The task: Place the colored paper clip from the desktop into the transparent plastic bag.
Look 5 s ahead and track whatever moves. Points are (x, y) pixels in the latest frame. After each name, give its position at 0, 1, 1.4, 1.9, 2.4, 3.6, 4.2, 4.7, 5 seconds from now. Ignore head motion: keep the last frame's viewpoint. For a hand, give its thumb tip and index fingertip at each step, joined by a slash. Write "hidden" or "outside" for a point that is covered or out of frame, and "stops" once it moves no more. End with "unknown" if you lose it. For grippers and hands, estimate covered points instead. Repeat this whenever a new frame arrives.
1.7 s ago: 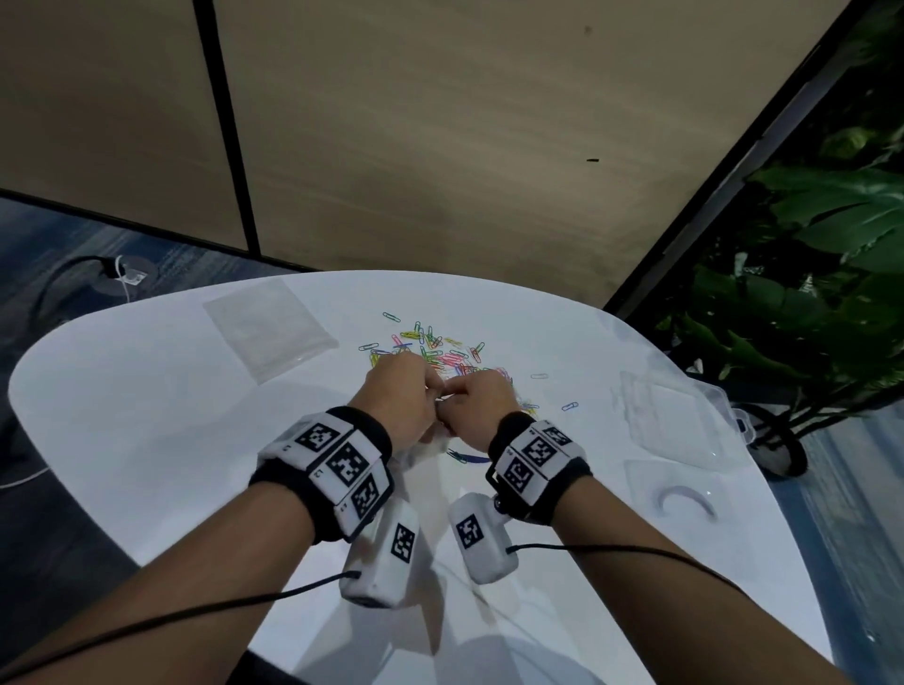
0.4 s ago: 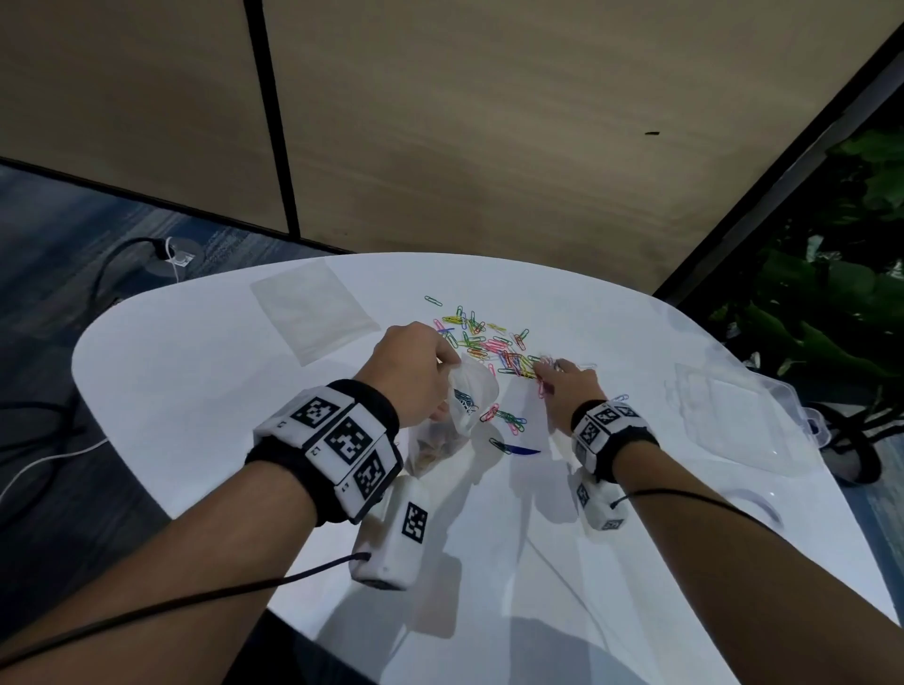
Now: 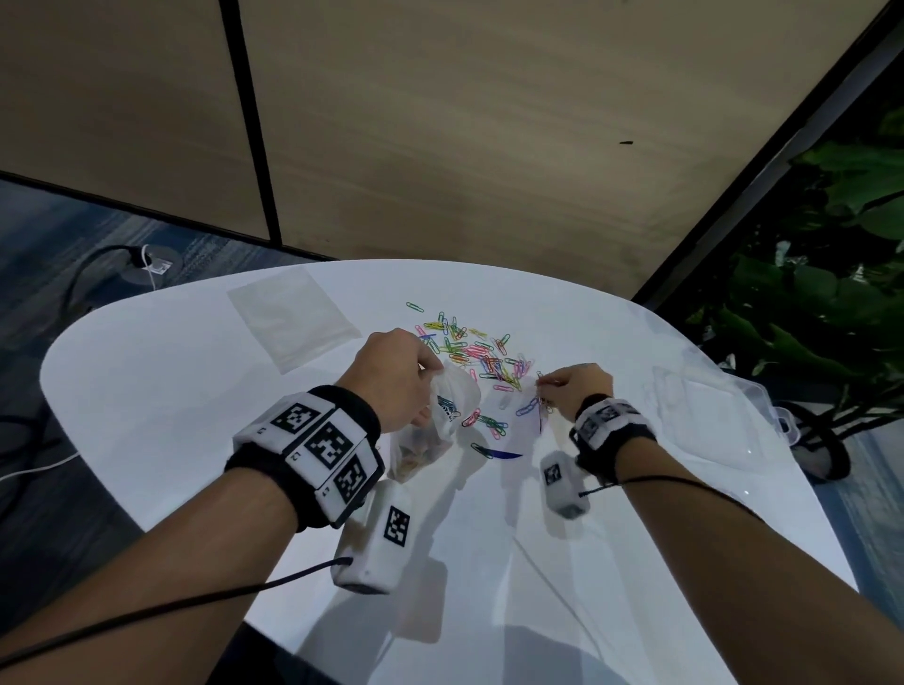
clear plastic bag for paper clips: (434, 421) (421, 441) (418, 418) (411, 416) (412, 421) (396, 413) (376, 404) (386, 406) (386, 405)
bunch of colored paper clips: (475, 357) (475, 357) (475, 357) (475, 357) (475, 357) (475, 357) (448, 356) stops
left hand: (424, 369)/(438, 365) (424, 373)/(447, 377) (400, 364)/(417, 364) (393, 369)/(412, 363) (396, 372)/(414, 365) (371, 359)/(390, 359) (353, 362)/(376, 352) (364, 357)/(387, 356) (363, 360)/(385, 354)
right hand: (538, 388)/(538, 386) (456, 391)/(436, 392) (565, 373)/(582, 367) (518, 381)/(525, 365) (491, 385)/(485, 387) (462, 368)/(460, 358) (463, 400)/(481, 382) (479, 396)/(470, 388) (480, 372)/(482, 365)

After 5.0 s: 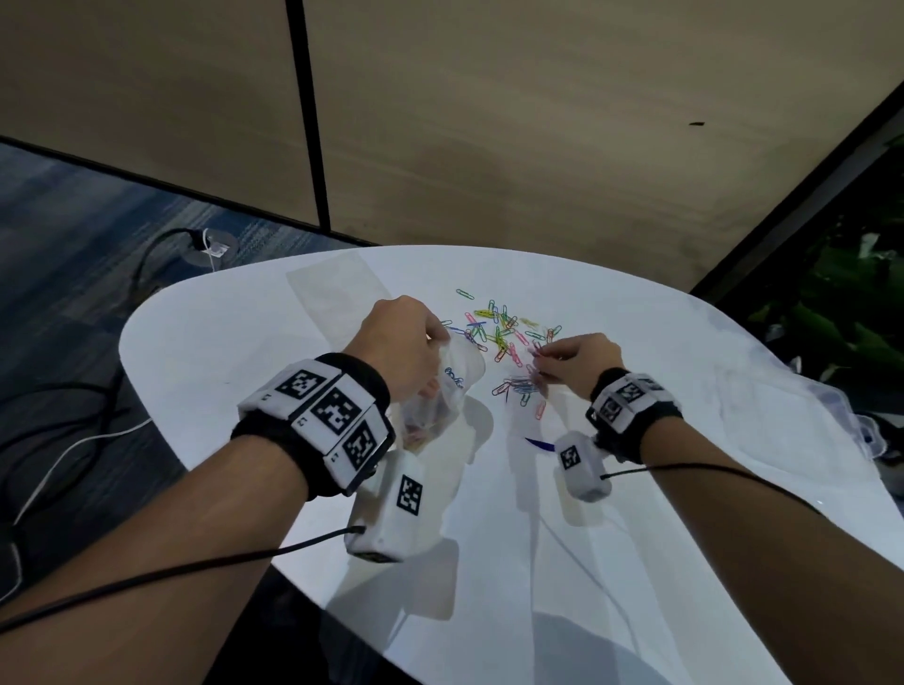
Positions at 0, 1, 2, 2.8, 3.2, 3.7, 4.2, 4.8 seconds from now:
clear plastic bag for paper clips: (442, 390) (408, 383) (410, 379) (404, 409) (381, 377) (375, 366) (381, 369) (380, 388)
bunch of colored paper clips: (511, 346) (511, 346) (480, 345) (440, 313) (440, 313) (453, 343) (462, 362) (477, 359)
left hand: (421, 343)/(442, 339) (381, 328)/(397, 331) (388, 332)/(404, 331) (408, 344)/(427, 339) (344, 328)/(371, 325) (351, 321)/(375, 314) (357, 325)/(380, 319) (379, 326)/(397, 323)
right hand: (533, 362)/(536, 355) (536, 344)/(556, 322) (469, 333)/(459, 327) (440, 356)/(425, 357) (501, 299)/(484, 303) (439, 330)/(438, 307) (489, 354)/(480, 359) (402, 343)/(405, 339)

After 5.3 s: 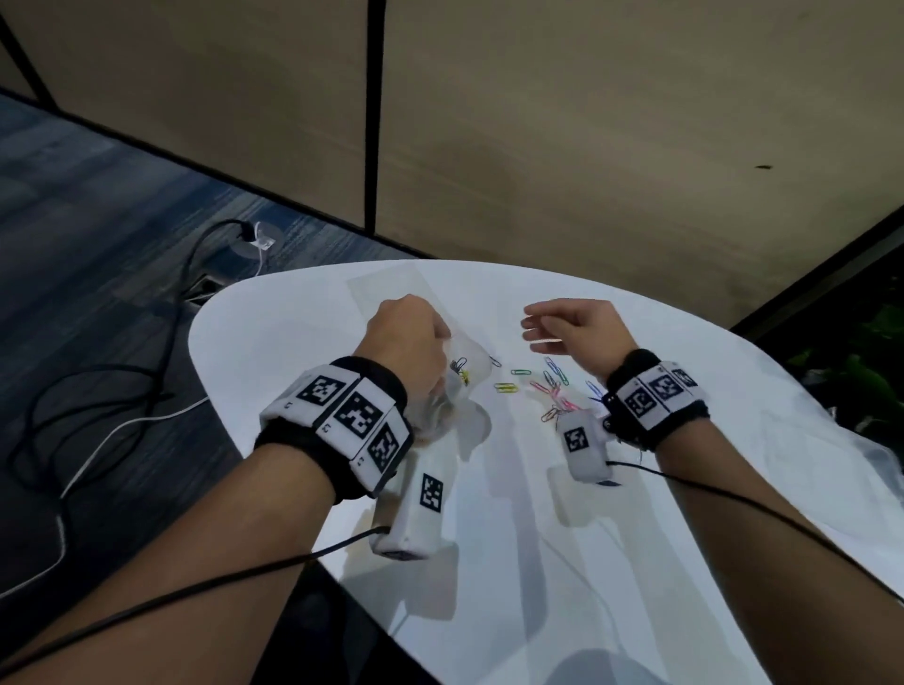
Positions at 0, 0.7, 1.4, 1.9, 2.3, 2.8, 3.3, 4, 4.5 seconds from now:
clear plastic bag for paper clips: (449, 386) (448, 388) (466, 389) (474, 416) (472, 399) (478, 400) (491, 404) (504, 434) (496, 413)
bunch of colored paper clips: (548, 386) (559, 408) (570, 429) (570, 436) (570, 436) (573, 441) (576, 447) (582, 477) (582, 477)
left hand: (430, 346)/(446, 336) (432, 348)/(446, 339) (449, 361)/(467, 350) (482, 362)/(493, 357) (456, 357)/(474, 351) (462, 361)/(476, 349) (476, 363)/(492, 357) (509, 377)/(524, 374) (477, 369)/(493, 364)
right hand: (545, 322)/(526, 317) (504, 413)/(504, 372) (571, 408)/(571, 413) (496, 368)/(490, 377) (589, 357)/(596, 349) (572, 467)/(559, 413) (591, 420)/(583, 421) (530, 402)/(518, 410) (568, 406)/(566, 382)

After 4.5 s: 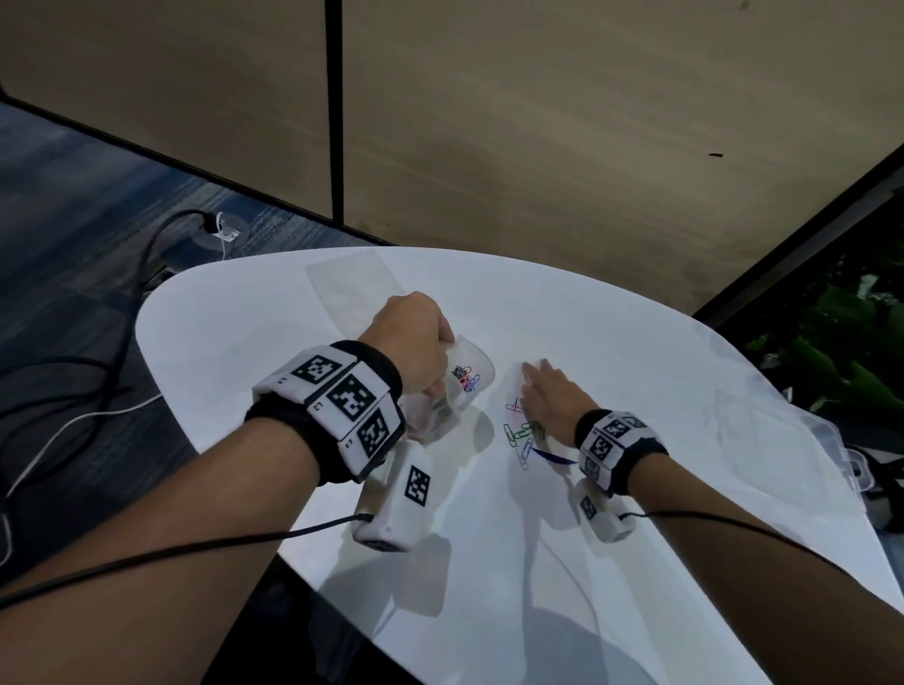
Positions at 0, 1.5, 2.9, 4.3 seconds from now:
bunch of colored paper clips: (521, 435) (521, 435) (460, 388) (457, 393)
left hand: (428, 348)/(446, 343) (439, 355)/(456, 355) (443, 370)/(455, 350) (439, 364)/(459, 353)
right hand: (526, 387)/(526, 364) (480, 372)/(463, 358) (512, 471)/(507, 473) (495, 472)/(486, 460)

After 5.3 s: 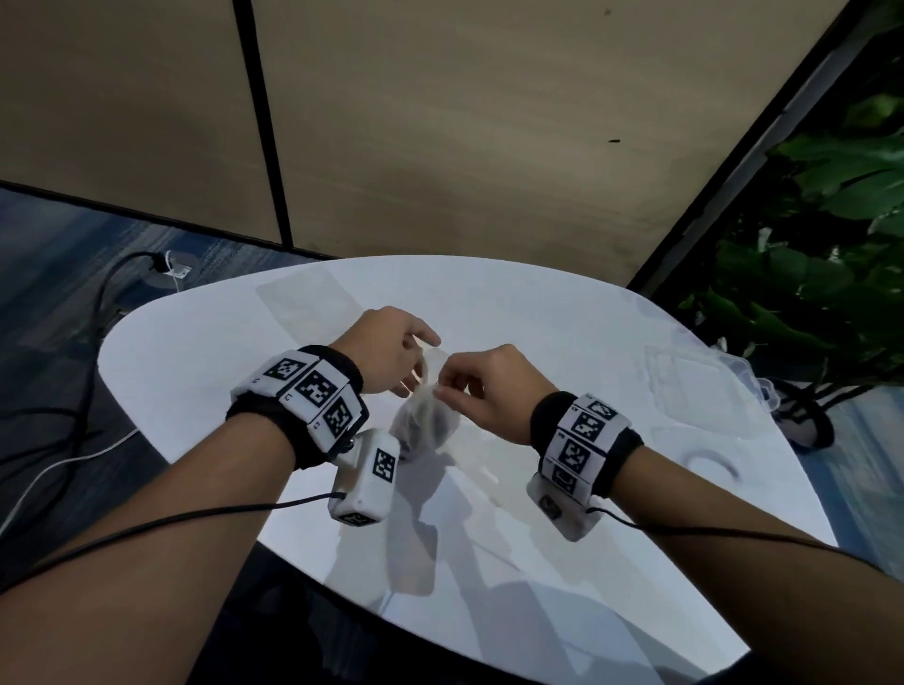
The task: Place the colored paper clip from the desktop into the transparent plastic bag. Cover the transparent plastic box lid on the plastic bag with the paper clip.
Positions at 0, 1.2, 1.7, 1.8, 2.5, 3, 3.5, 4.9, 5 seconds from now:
bunch of colored paper clips: (422, 428) (427, 433) (427, 422) (424, 406) stops
flat empty plastic bag: (311, 306) (311, 306) (311, 306) (311, 306) (358, 303) (529, 317) (558, 382) (522, 435) hidden
transparent plastic box: (702, 390) (702, 390) (702, 390) (702, 390) (656, 366) (536, 430) (542, 453) stops
transparent box lid with handle: (709, 465) (709, 465) (709, 465) (709, 465) (709, 465) (709, 465) (700, 484) (580, 447) (560, 437)
left hand: (405, 347)/(433, 344) (388, 370)/(390, 357) (382, 348)/(396, 337) (382, 350)/(398, 337) (343, 324)/(363, 308) (497, 320)/(527, 308) (530, 371)/(564, 372) (501, 415)/(537, 403) (491, 397)/(521, 382)
right hand: (438, 387)/(446, 394) (458, 376)/(458, 382) (485, 388)/(481, 376) (526, 386)/(523, 365) (640, 395)/(631, 388) (543, 465)/(520, 448) (697, 496)/(757, 488) (634, 428)/(626, 417) (609, 422)/(605, 415)

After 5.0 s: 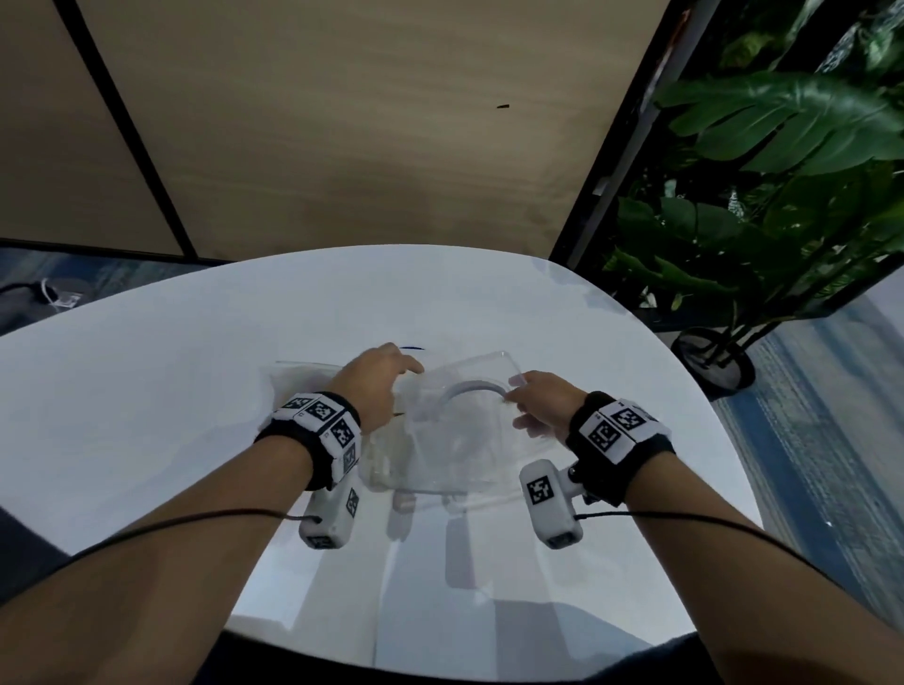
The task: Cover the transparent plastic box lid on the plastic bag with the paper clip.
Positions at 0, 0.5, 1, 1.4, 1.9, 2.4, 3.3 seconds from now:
transparent plastic box: (438, 445) (438, 445) (433, 456) (437, 466) (427, 455) (423, 462) (429, 455)
transparent box lid with handle: (463, 421) (437, 416) (436, 443) (440, 452) (430, 443) stops
left hand: (385, 391)/(418, 370) (396, 422)/(377, 389) (381, 448)/(368, 409) (388, 462)/(373, 425) (376, 455)/(365, 413) (363, 450)/(361, 432) (373, 430)/(355, 429)
right hand: (507, 398)/(507, 391) (485, 392)/(493, 386) (502, 448)/(492, 421) (498, 448)/(500, 437) (487, 451)/(496, 433) (482, 455)/(494, 449) (487, 443)/(494, 436)

